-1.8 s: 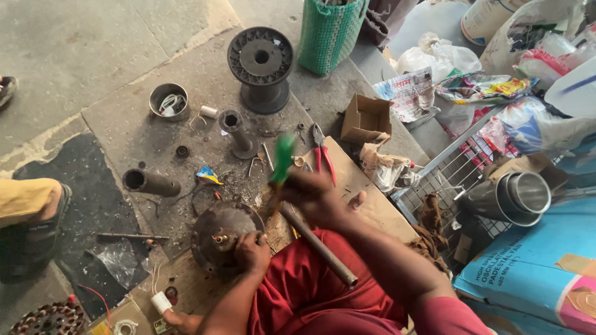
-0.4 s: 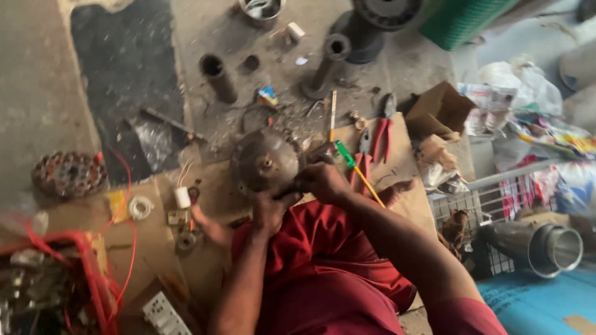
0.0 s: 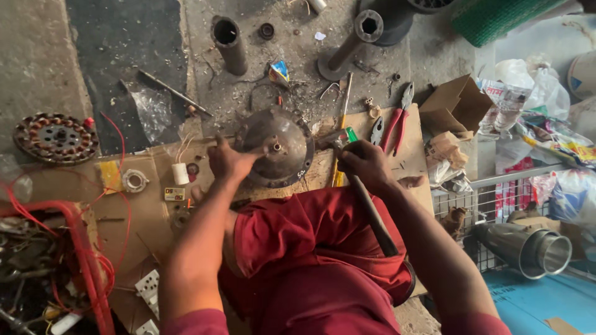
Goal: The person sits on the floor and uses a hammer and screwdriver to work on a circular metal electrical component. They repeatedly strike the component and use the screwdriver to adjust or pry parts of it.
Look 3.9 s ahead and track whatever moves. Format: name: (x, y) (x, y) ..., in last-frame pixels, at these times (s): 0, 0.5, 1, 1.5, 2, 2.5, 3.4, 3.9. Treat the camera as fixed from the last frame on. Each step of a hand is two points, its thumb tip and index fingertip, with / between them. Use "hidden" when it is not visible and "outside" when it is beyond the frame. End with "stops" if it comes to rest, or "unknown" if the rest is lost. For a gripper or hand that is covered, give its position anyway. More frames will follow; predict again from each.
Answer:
round metal fan motor housing: (275, 147) (269, 152) (266, 150) (273, 146) (269, 139) (267, 132) stops
metal-handled hammer: (361, 191) (359, 195) (349, 171) stops
left hand: (263, 150)/(217, 135) (242, 162)/(233, 179) (254, 179)/(241, 183) (259, 175)/(247, 177) (256, 165)/(243, 169) (254, 160)/(237, 164) stops
right hand: (345, 155)/(344, 153) (335, 160)/(333, 150) (297, 175)/(295, 169) (302, 178)/(298, 180) (296, 173)/(290, 168) (294, 170)/(290, 166) stops

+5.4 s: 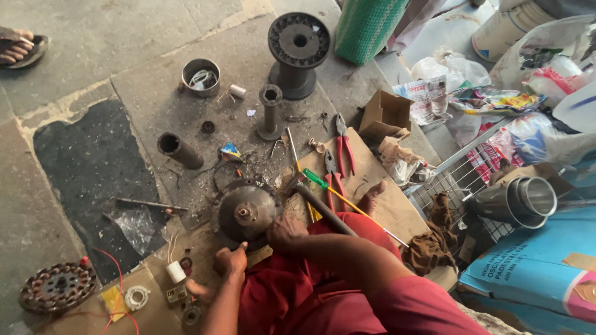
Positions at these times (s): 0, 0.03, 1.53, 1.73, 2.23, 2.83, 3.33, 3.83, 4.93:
round metal fan motor housing: (247, 213) (247, 213) (240, 230) (240, 230) (240, 230) (236, 230) (231, 226) (234, 230) (238, 227)
left hand: (246, 243)/(236, 254) (246, 243)/(236, 254) (275, 248)/(275, 241) (280, 251)/(281, 248) (280, 248)/(270, 242) (254, 228)/(221, 218) (258, 230)/(230, 210) (253, 236)/(219, 216) (223, 240)/(209, 247)
right hand: (271, 231)/(277, 232) (271, 232)/(277, 230) (282, 249)/(279, 242) (289, 251)/(286, 245) (298, 238)/(292, 233) (320, 202)/(316, 195) (280, 225)/(275, 223) (278, 233)/(273, 231) (274, 226)/(271, 222)

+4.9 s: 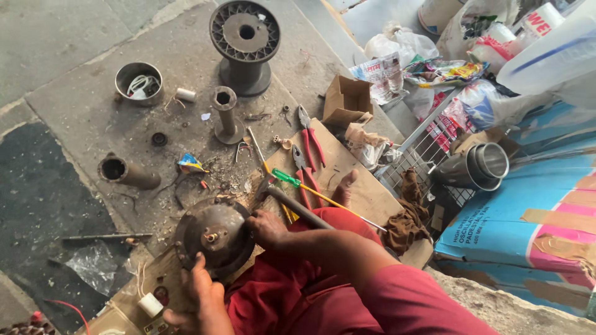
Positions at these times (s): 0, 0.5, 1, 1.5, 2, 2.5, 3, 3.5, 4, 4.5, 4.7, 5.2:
round metal fan motor housing: (214, 236) (213, 237) (213, 235) (213, 236) (210, 239) (211, 239) (210, 238) (210, 236) (212, 237) (206, 246) (211, 244) (210, 241)
left hand: (200, 253)/(185, 262) (200, 253)/(185, 260) (199, 251)/(184, 258) (200, 251)/(183, 258) (197, 251)/(182, 255) (197, 253)/(181, 260) (198, 252)/(182, 253) (197, 253)/(180, 257) (199, 252)/(179, 254) (192, 264)/(175, 268) (199, 265)/(181, 273) (198, 274)/(205, 284)

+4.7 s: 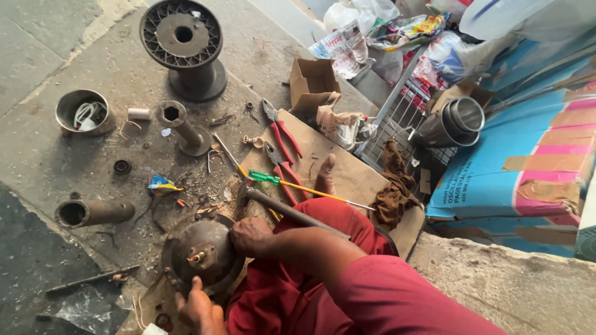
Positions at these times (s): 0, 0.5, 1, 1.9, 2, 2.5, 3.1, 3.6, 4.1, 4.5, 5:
round metal fan motor housing: (202, 254) (201, 250) (201, 252) (201, 252) (201, 252) (201, 252) (203, 255) (204, 253) (203, 256) (213, 249) (212, 238)
green-handled screwdriver with yellow shaft: (304, 189) (304, 189) (304, 189) (304, 189) (304, 189) (304, 189) (287, 182) (293, 169) (294, 93) (288, 128) (240, 163)
left hand: (196, 275)/(180, 285) (199, 282)/(208, 290) (205, 280)/(205, 283) (201, 283)/(213, 273) (201, 282)/(213, 273) (207, 280)/(213, 279) (219, 254)/(166, 236) (204, 243)/(161, 275) (212, 255)/(183, 272) (223, 247)/(178, 276) (222, 231)/(192, 266)
right hand: (240, 231)/(244, 229) (236, 232)/(242, 232) (234, 232)/(244, 233) (234, 234)/(241, 233) (234, 235)/(241, 233) (234, 244)/(239, 238) (277, 200)/(277, 178) (275, 178)/(273, 169) (273, 113)/(266, 70) (266, 120)/(257, 62) (266, 145)/(265, 100)

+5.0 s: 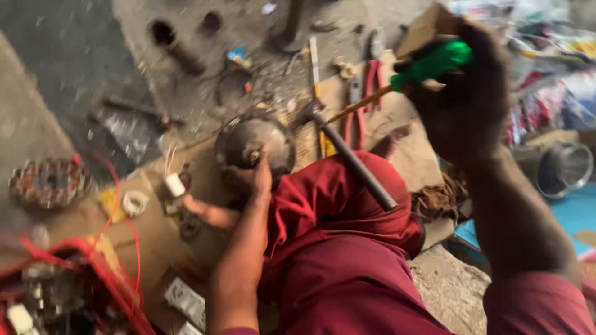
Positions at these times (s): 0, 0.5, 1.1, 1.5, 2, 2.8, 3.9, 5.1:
round metal fan motor housing: (255, 151) (263, 154) (265, 154) (265, 154) (267, 153) (248, 165) (248, 165) (206, 149)
green-handled screwdriver with yellow shaft: (377, 95) (325, 119) (314, 125) (300, 140) (367, 111) (410, 17) (484, 30) (306, 204)
left hand: (265, 150)/(224, 164) (276, 152)/(226, 171) (278, 152)/(229, 173) (279, 157)/(228, 173) (273, 160)/(233, 169) (242, 179)/(237, 169) (245, 187)/(237, 164) (192, 150)/(173, 133)
right hand: (398, 91)/(449, 38) (347, 116)/(365, 81) (338, 124)/(343, 95) (322, 149)/(324, 119) (367, 125)/(369, 122) (409, 53)/(410, 47) (493, 80)/(484, 79) (355, 228)/(347, 211)

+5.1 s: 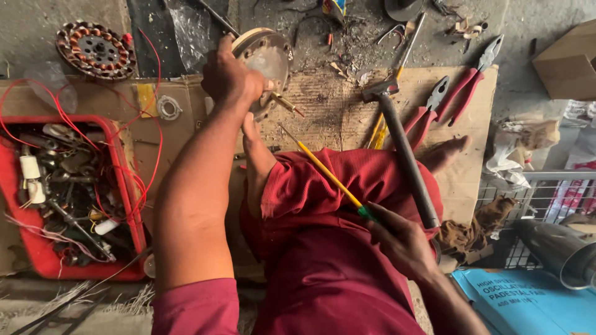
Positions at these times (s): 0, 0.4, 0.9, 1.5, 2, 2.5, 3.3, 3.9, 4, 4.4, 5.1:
round metal fan motor housing: (258, 73) (256, 74) (253, 76) (251, 71) (246, 84) (228, 75) (241, 79) (242, 81) (235, 80) (234, 84) (248, 83)
green-handled screwdriver with yellow shaft: (333, 178) (327, 174) (327, 171) (333, 150) (333, 150) (326, 151) (326, 149) (321, 161) (325, 157) (325, 157) (331, 166)
left hand: (241, 65)/(229, 37) (258, 80)/(216, 42) (249, 75)/(216, 42) (267, 74)/(217, 39) (254, 75)/(205, 44) (237, 66)/(186, 37) (252, 79)/(201, 61) (253, 79)/(201, 61) (251, 79)/(197, 59) (249, 77)/(193, 57) (262, 81)/(204, 61)
right hand: (371, 225)/(369, 203) (361, 219)/(360, 199) (359, 214)/(357, 196) (345, 177)/(339, 164) (349, 170)/(345, 158) (356, 184)/(356, 172) (385, 199)/(383, 187) (358, 198)/(356, 180) (365, 199)/(361, 186) (356, 188)/(357, 183) (361, 209)/(362, 185)

